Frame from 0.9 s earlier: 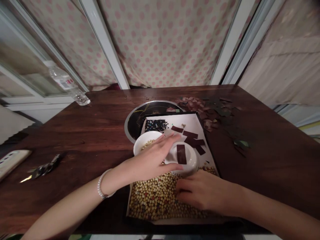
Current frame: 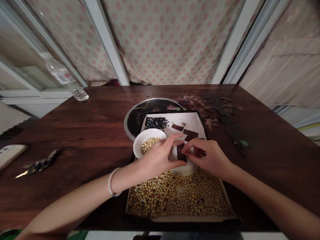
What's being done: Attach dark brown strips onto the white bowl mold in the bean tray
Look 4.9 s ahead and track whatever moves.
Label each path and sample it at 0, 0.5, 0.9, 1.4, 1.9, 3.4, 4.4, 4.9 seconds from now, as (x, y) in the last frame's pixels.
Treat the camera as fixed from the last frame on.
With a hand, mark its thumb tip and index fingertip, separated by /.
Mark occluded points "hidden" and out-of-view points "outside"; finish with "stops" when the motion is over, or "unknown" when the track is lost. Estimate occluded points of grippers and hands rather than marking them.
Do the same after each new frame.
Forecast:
right hand: (187, 153)/(185, 154) (188, 150)/(186, 151) (191, 148)/(190, 155) (196, 145)/(199, 126) (191, 154)/(190, 138) (190, 151)/(196, 149) (190, 153)/(191, 147) (190, 154)/(192, 150)

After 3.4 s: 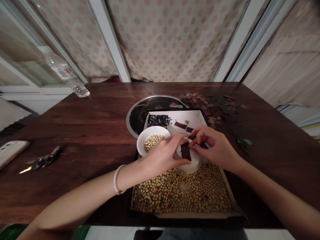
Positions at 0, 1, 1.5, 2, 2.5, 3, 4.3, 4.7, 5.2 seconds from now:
right hand: (194, 149)/(201, 147) (194, 151)/(195, 145) (194, 152)/(197, 148) (195, 150)/(201, 150) (194, 150)/(199, 153) (194, 150)/(200, 154) (199, 145)/(201, 151) (197, 148)/(196, 148) (196, 151)/(199, 147)

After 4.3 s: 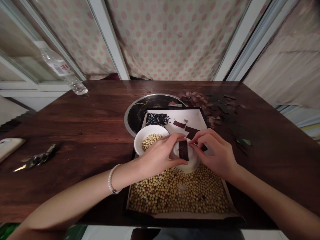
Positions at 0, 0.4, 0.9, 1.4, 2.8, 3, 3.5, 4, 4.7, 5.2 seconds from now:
left hand: (187, 163)/(187, 139) (188, 166)/(188, 138) (189, 170)/(189, 139) (187, 166)/(188, 139) (157, 144)/(156, 141) (166, 145)/(169, 134) (188, 165)/(187, 129) (188, 161)/(189, 138) (188, 162)/(187, 139) (188, 162)/(185, 139)
right hand: (197, 144)/(199, 151) (195, 148)/(194, 148) (194, 151)/(197, 146) (194, 150)/(196, 145) (184, 156)/(178, 141) (185, 154)/(178, 140) (192, 148)/(197, 128) (193, 149)/(190, 131) (189, 149)/(188, 133) (192, 148)/(194, 132)

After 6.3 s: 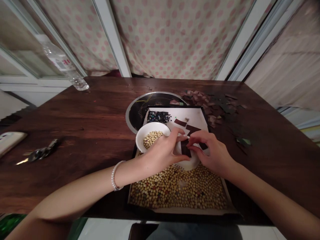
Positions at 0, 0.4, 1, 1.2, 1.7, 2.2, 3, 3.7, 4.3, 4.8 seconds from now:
left hand: (189, 159)/(186, 139) (188, 160)/(185, 140) (187, 159)/(186, 138) (187, 159)/(186, 139) (187, 159)/(186, 138) (187, 159)/(186, 136) (188, 159)/(187, 134) (186, 159)/(184, 125) (186, 157)/(186, 126) (186, 157)/(187, 127)
right hand: (194, 147)/(189, 139) (191, 148)/(191, 142) (193, 146)/(195, 149) (193, 147)/(195, 153) (193, 147)/(196, 153) (194, 148)/(196, 154) (193, 148)/(194, 152) (204, 137)/(208, 129) (192, 149)/(186, 141) (193, 149)/(188, 145)

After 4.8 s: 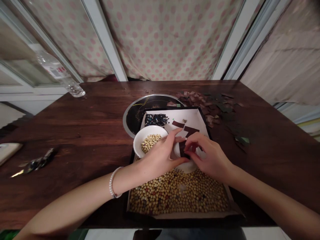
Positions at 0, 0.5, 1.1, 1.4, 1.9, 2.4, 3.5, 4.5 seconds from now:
left hand: (185, 160)/(185, 130) (185, 160)/(185, 131) (185, 161)/(185, 131) (185, 161)/(184, 131) (186, 161)/(184, 131) (186, 162)/(186, 138) (185, 160)/(185, 135) (185, 160)/(185, 134)
right hand: (192, 152)/(186, 148) (190, 153)/(189, 150) (192, 151)/(188, 148) (190, 151)/(188, 146) (191, 150)/(190, 147) (196, 141)/(202, 135) (191, 151)/(188, 157) (192, 152)/(192, 159)

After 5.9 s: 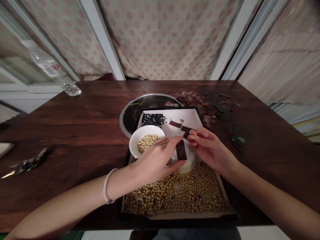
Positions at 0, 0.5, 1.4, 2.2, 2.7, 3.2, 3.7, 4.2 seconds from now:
left hand: (183, 161)/(183, 139) (183, 161)/(180, 154) (180, 156)/(183, 153) (182, 161)/(181, 141) stops
right hand: (195, 140)/(206, 139) (183, 158)/(200, 159) (186, 153)/(201, 150) (190, 153)/(191, 160) (190, 154)/(189, 162) (189, 154)/(191, 162) (190, 153)/(191, 157) (189, 154)/(190, 158)

